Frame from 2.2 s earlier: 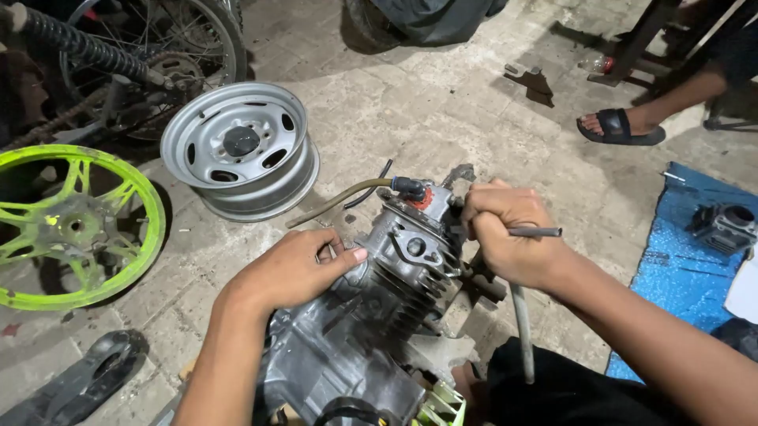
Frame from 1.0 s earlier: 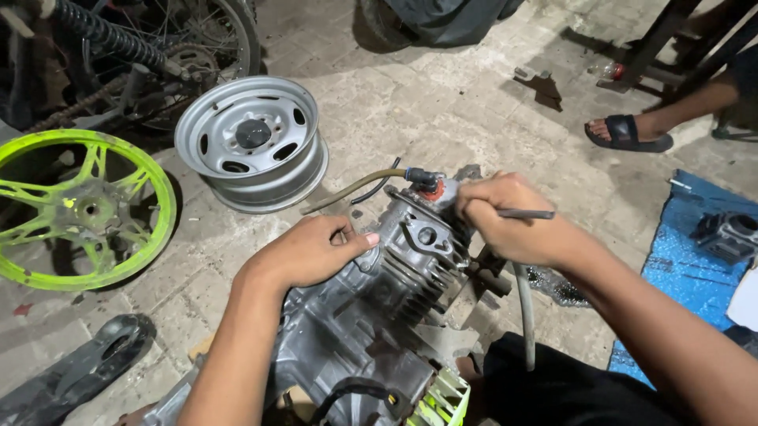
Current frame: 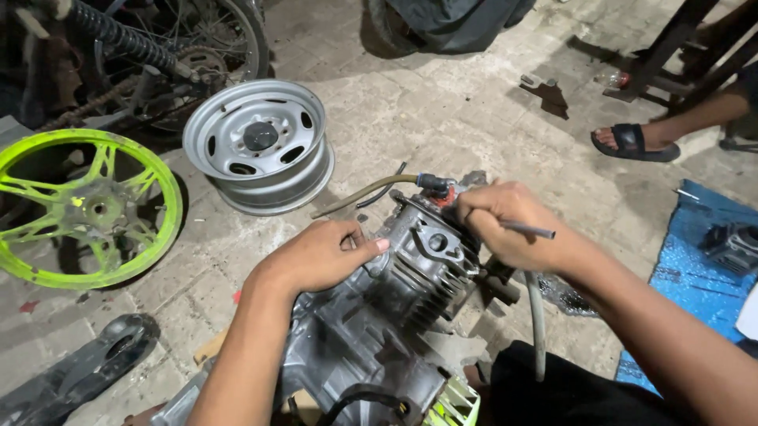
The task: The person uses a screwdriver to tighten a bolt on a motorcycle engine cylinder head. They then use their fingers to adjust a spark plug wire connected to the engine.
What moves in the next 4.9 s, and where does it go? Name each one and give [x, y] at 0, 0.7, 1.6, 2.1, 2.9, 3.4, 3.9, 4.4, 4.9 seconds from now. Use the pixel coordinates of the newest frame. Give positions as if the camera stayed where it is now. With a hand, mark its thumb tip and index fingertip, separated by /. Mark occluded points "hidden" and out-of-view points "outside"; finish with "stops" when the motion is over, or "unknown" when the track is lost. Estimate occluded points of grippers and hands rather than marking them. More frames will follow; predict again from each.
thin dark gray screwdriver: [509, 225] [504, 217] [510, 197] [516, 194] [516, 196] [514, 198] [512, 217] [527, 208] [526, 196]
right hand: [478, 213]/[473, 234] [474, 205]/[472, 225] [488, 178]/[483, 201] [486, 181]/[483, 206] [489, 176]/[492, 202] [480, 183]/[478, 203] [478, 197]/[471, 217] [493, 192]/[479, 212] [501, 173]/[488, 189]

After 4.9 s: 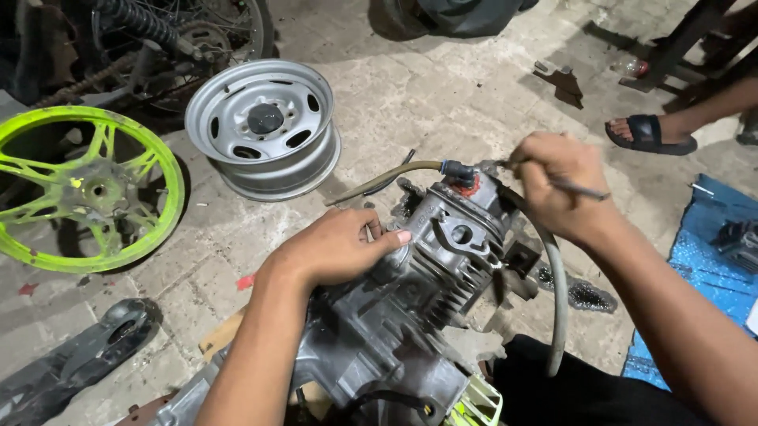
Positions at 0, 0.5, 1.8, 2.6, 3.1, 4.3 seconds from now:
thin dark gray screwdriver: [559, 183] [561, 199] [553, 203] [567, 200] [586, 213] [555, 224]
right hand: [532, 158]/[517, 176] [528, 180]/[513, 200] [512, 191]/[509, 214] [533, 187]/[526, 213] [537, 210]/[534, 233] [508, 209]/[517, 235]

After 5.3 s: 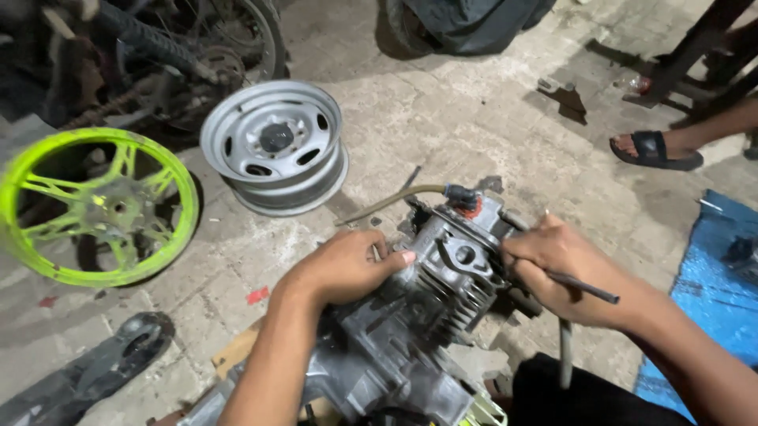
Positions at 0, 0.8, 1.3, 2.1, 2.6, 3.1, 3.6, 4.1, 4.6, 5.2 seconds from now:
thin dark gray screwdriver: [559, 278] [506, 201] [529, 218] [511, 212] [553, 226] [577, 244] [575, 261] [588, 313] [569, 333] [567, 346]
right hand: [518, 259]/[527, 283] [462, 195]/[446, 192] [475, 219]/[486, 239] [457, 203]/[470, 230] [503, 245]/[507, 255] [514, 229]/[533, 255] [525, 249]/[531, 289] [542, 288]/[557, 306] [524, 291]/[521, 292] [522, 304]/[528, 309]

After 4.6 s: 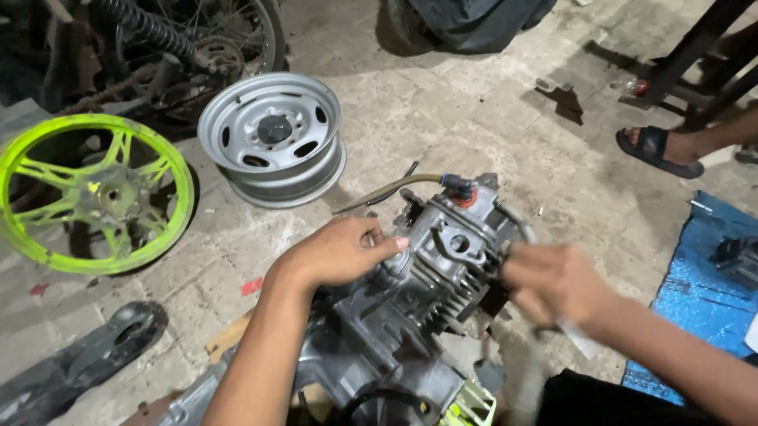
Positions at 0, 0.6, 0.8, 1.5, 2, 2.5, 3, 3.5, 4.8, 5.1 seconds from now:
thin dark gray screwdriver: [561, 325] [559, 335] [567, 336] [583, 345] [521, 347] [539, 341] [527, 339] [532, 324] hidden hidden
left hand: [397, 243]/[375, 258] [400, 246]/[371, 262] [400, 250]/[371, 264] [395, 247]/[368, 259] [396, 245]/[369, 258] [396, 247]/[369, 257] [398, 241]/[369, 253] [386, 248]/[369, 240] [384, 281]/[371, 286] [366, 242]/[362, 252]
right hand: [518, 283]/[516, 286] [516, 295]/[522, 300] [516, 293]/[525, 305] [525, 298]/[537, 316] [483, 322]/[486, 322] [500, 315]/[503, 321] [492, 310]/[496, 315] [478, 331]/[497, 333] [462, 302]/[489, 287] [449, 319]/[467, 313]

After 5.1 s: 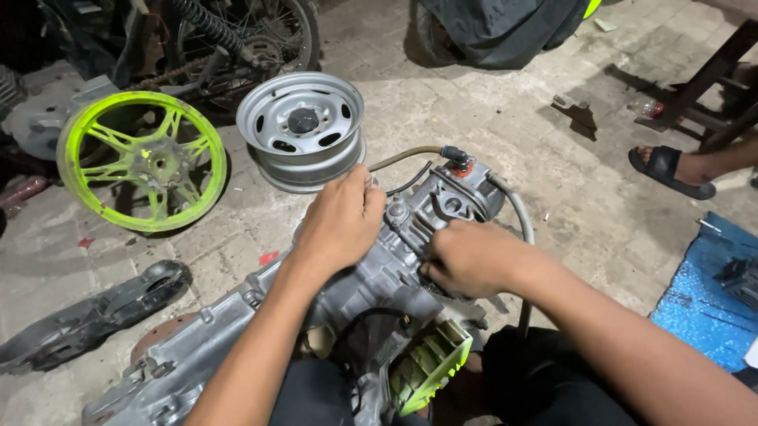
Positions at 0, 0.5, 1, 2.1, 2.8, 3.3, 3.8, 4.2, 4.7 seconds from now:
left hand: [371, 190]/[367, 202] [390, 160]/[393, 171] [386, 186]/[389, 183] [437, 195]/[441, 199] unknown
right hand: [434, 267]/[451, 269] [405, 257]/[422, 262] [401, 262]/[413, 259] [461, 181]/[463, 175] [498, 199]/[491, 202] [488, 193]/[477, 187] [490, 194]/[479, 183] [490, 198]/[482, 191] [487, 196]/[476, 193]

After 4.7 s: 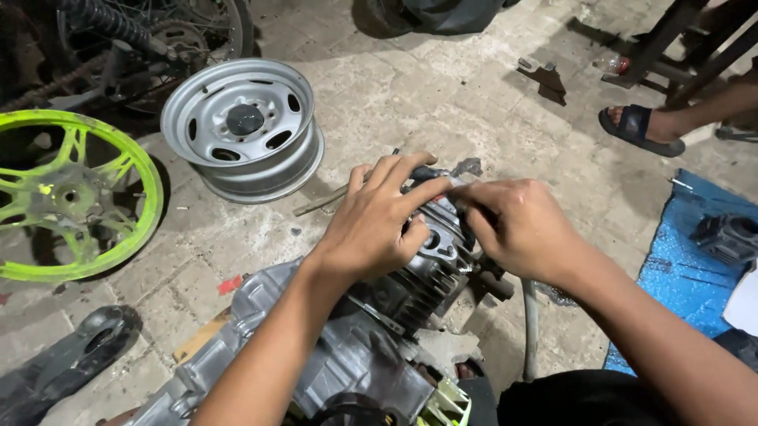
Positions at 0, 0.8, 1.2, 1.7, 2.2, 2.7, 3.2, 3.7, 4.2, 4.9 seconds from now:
left hand: [414, 222]/[449, 179] [415, 219]/[430, 158] stops

